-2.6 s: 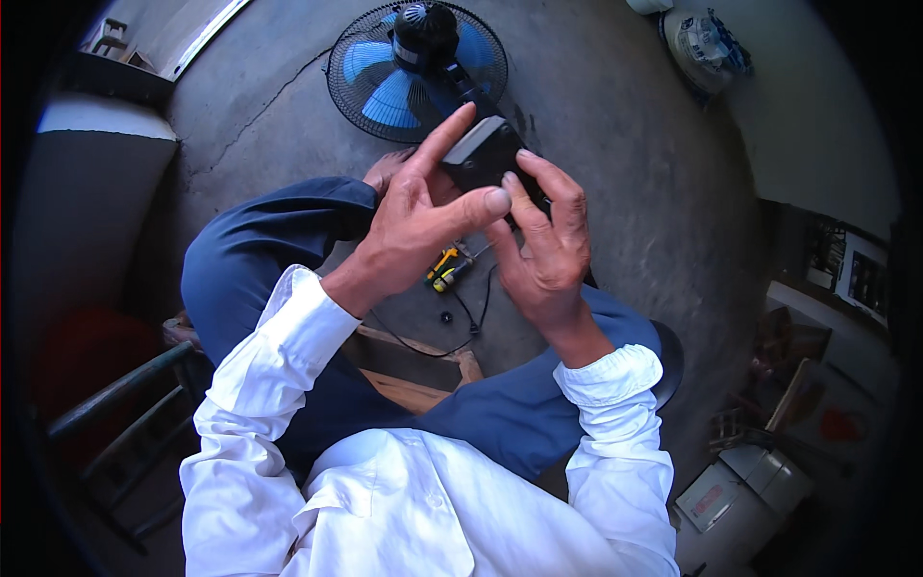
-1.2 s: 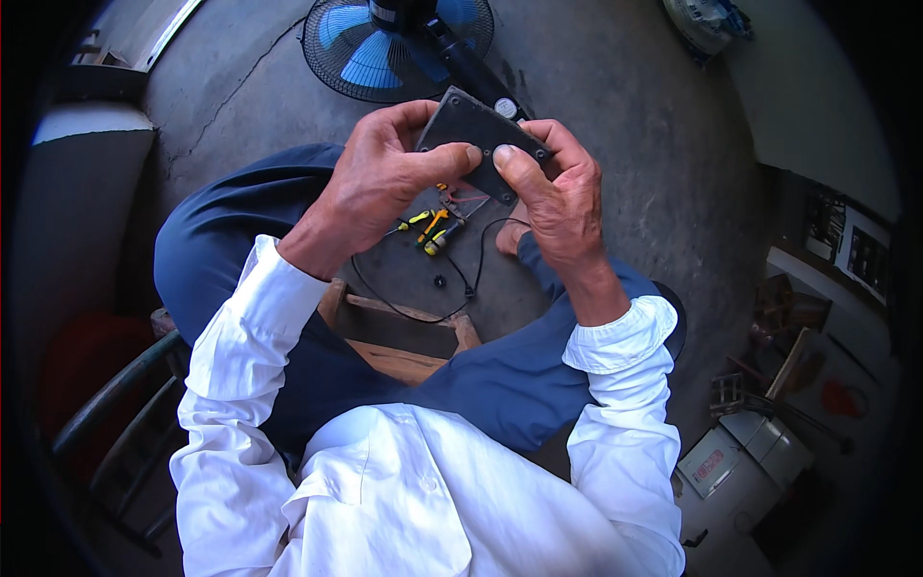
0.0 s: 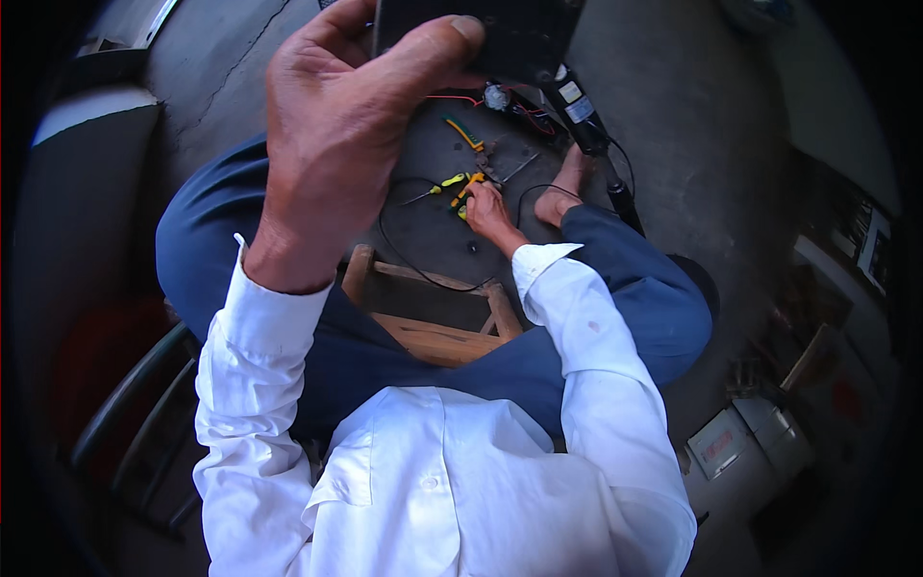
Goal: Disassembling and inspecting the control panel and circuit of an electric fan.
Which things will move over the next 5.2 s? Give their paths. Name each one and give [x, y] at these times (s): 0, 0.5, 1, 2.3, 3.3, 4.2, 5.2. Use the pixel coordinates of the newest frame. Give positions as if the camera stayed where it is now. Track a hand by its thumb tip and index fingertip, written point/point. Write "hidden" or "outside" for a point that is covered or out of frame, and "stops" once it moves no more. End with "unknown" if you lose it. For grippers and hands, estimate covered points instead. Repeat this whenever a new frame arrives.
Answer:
small black plastic box with circuit board: [487, 32] [495, 54] [486, 49] [492, 59] [483, 62] [490, 102] [473, 67]
yellow and black screwdriver: [448, 183] [444, 179] [728, 319] [756, 282] [694, 187] [700, 214] [646, 197]
left hand: [436, 40]/[449, 10] [473, 55]/[476, 42] [486, 55]/[468, 39] [493, 66]/[473, 53] [484, 84]/[460, 45] [491, 123]/[468, 93] [475, 91]/[455, 59]
right hand: [469, 198]/[463, 187] [460, 183]/[462, 177] [646, 218]/[667, 204] [634, 170]/[657, 168] [610, 155]/[612, 177] [626, 126]/[619, 138] [579, 151]/[580, 165]

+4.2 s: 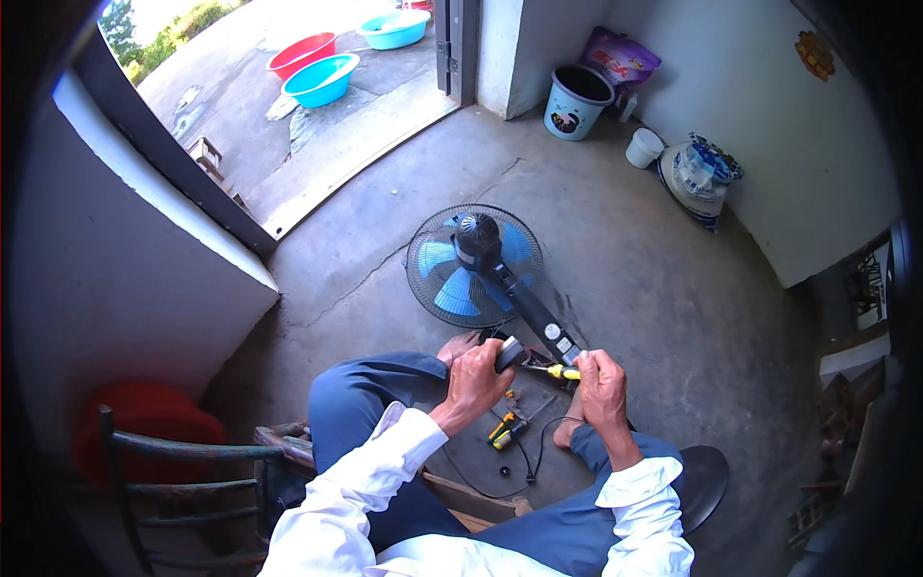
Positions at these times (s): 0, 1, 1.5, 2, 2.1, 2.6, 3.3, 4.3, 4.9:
small black plastic box with circuit board: [509, 355] [499, 334] [501, 336] [502, 331] [503, 329] [504, 339] [510, 342] [497, 327] [534, 359]
yellow and black screwdriver: [562, 372] [546, 374] [541, 377] [551, 382] [552, 380] [543, 383] [549, 390] [563, 383] [561, 382]
left hand: [510, 368]/[497, 350] [500, 349]/[489, 330] [500, 349]/[488, 329] [504, 345]/[492, 323] [501, 342]/[488, 319] [504, 349]/[495, 327] [513, 357]/[504, 331] [499, 343]/[490, 322] [532, 369]/[537, 343]
right hand: [582, 354]/[582, 363] [560, 377]/[563, 387] [544, 390]/[550, 374] [560, 376]/[550, 376] [549, 382]/[555, 364] [551, 383]/[551, 399] [545, 399]/[554, 384] [565, 383]/[554, 388] [532, 396]/[555, 358]

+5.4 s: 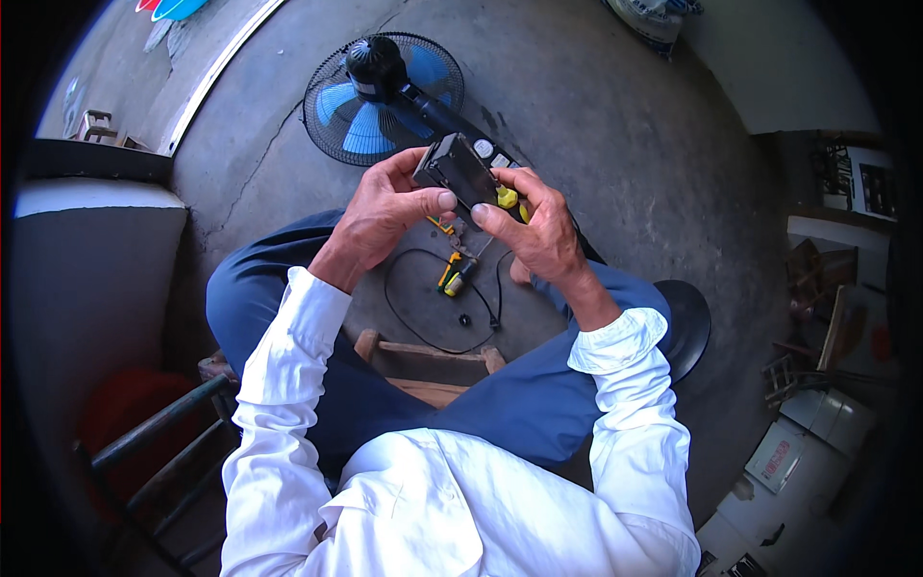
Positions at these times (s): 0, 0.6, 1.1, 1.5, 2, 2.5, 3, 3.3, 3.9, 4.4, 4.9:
yellow and black screwdriver: [509, 199] [526, 211] [524, 172] [520, 182] [532, 158] [524, 174] [522, 173] [515, 172] [529, 159] [519, 162] [514, 148]
left hand: [453, 199]/[449, 158] [432, 170]/[449, 158] [433, 168]/[451, 164] [441, 168]/[452, 162] [426, 165]/[453, 153] [451, 191]/[452, 144] [450, 195]/[450, 151] [451, 194]/[449, 154] [457, 184]/[468, 154] [467, 188]/[471, 157] [468, 178]/[470, 155]
right hand: [477, 217]/[487, 180] [516, 180]/[493, 171] [510, 177]/[495, 165] [499, 179]/[491, 165] [518, 167]/[503, 152] [509, 184]/[496, 164] [505, 184]/[494, 165] [500, 183]/[489, 164] [512, 172]/[504, 154] [507, 172]/[497, 156] [505, 164]/[494, 152]

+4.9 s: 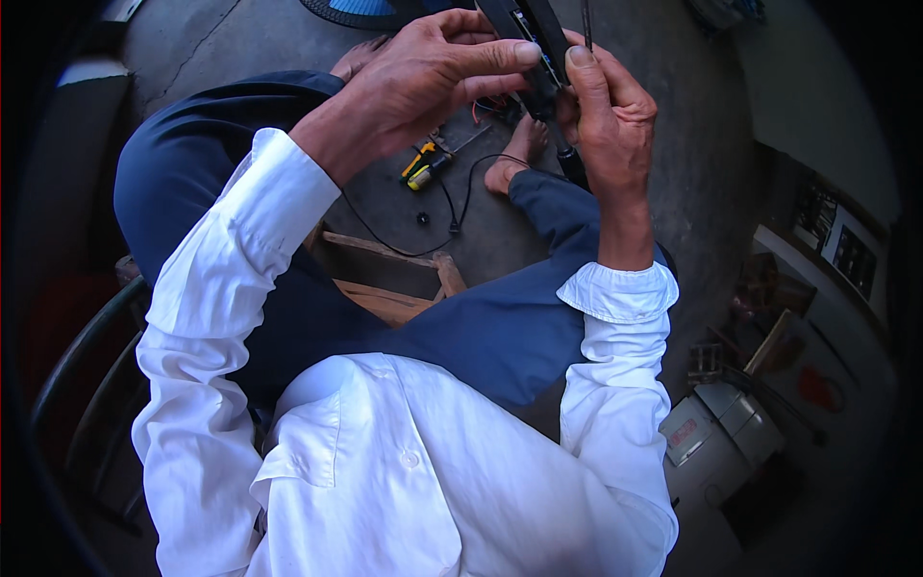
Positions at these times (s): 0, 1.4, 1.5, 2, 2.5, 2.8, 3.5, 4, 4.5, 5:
small black plastic box with circuit board: [528, 40] [525, 39] [529, 40] [532, 38] [532, 44] [526, 42] [526, 28] [525, 30] [498, 29] outside
yellow and black screwdriver: [588, 43] [579, 57] [582, 58] [592, 51] [583, 50] [575, 51] [575, 90] [569, 101] [545, 94] [575, 104]
left hand: [522, 54]/[518, 32] [532, 64]/[504, 13] [535, 65]/[509, 14] [528, 58]/[521, 14] [524, 54]/[515, 12] [521, 49]/[512, 11] [526, 51]/[528, 19] [520, 54]/[530, 48] [510, 53]/[520, 23] [487, 35]/[485, 4]
right hand: [575, 56]/[556, 39] [562, 66]/[553, 41] [563, 68]/[554, 42] [577, 61]/[559, 40] [567, 66]/[554, 41] [560, 67]/[549, 40] [541, 78]/[555, 41] [512, 100]/[550, 46] [507, 99]/[536, 39] [571, 113]/[582, 78]

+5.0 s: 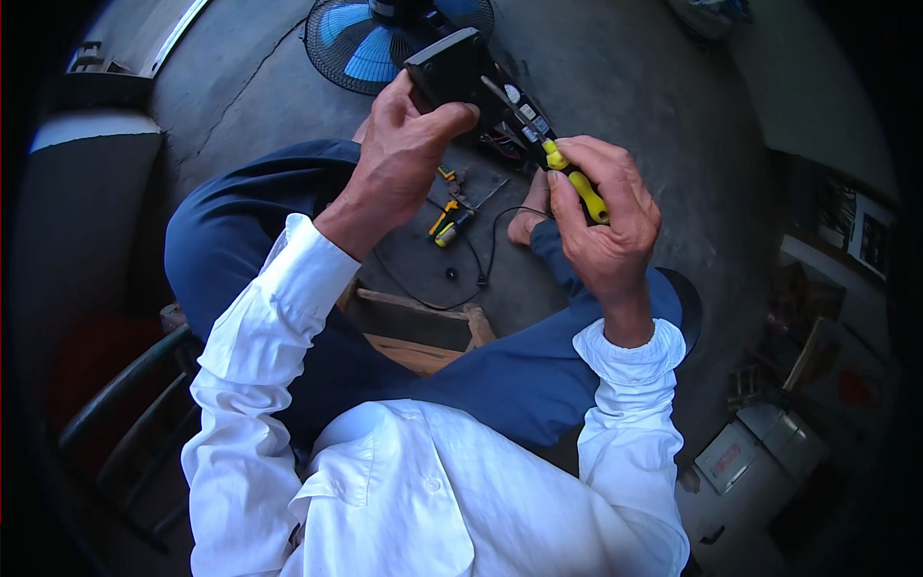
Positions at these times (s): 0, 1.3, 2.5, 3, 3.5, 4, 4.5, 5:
small black plastic box with circuit board: [453, 75] [454, 84] [428, 77] [428, 88] [444, 81] [455, 103] [505, 113] [509, 116]
yellow and black screwdriver: [562, 166] [553, 158] [522, 144] [525, 143] [528, 158] [575, 146] [556, 155] [562, 159]
left hand: [478, 109]/[474, 76] [465, 116]/[458, 78] [443, 109]/[429, 80] [442, 116]/[429, 88] [446, 112]/[437, 75] [466, 115]/[464, 93] [489, 127]/[507, 114] [490, 132]/[505, 112]
right hand: [562, 173]/[565, 141] [562, 153]/[568, 143] [551, 149]/[554, 139] [546, 160]/[555, 137] [559, 150]/[530, 162] [547, 165]/[552, 161] [502, 173]/[528, 145] [518, 175]/[524, 147]

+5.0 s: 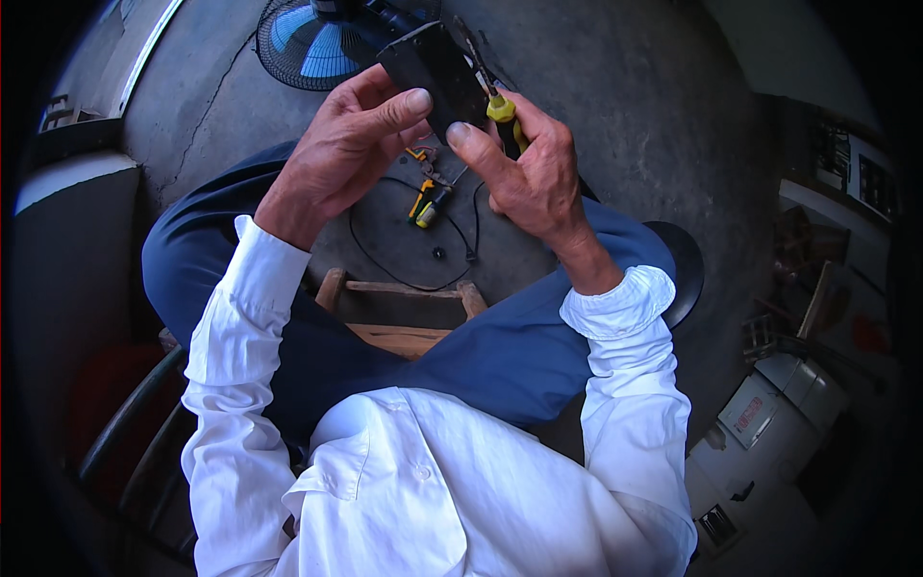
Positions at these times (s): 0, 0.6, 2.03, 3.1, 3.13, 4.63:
small black plastic box with circuit board: [437, 81] [436, 84] [442, 102] [435, 103] [436, 104] [382, 123]
yellow and black screwdriver: [503, 114] [495, 114] [500, 111] [501, 111] [501, 112] [414, 188]
left hand: [413, 100]/[434, 78] [426, 109]/[439, 68] [438, 145]/[443, 90] [434, 126]/[442, 91] [434, 125]/[442, 90] [399, 123]/[404, 112]
right hand: [455, 138]/[464, 109] [453, 145]/[463, 122] [450, 139]/[456, 125] [466, 142]/[459, 124] [467, 141]/[459, 123] [413, 185]/[415, 151]

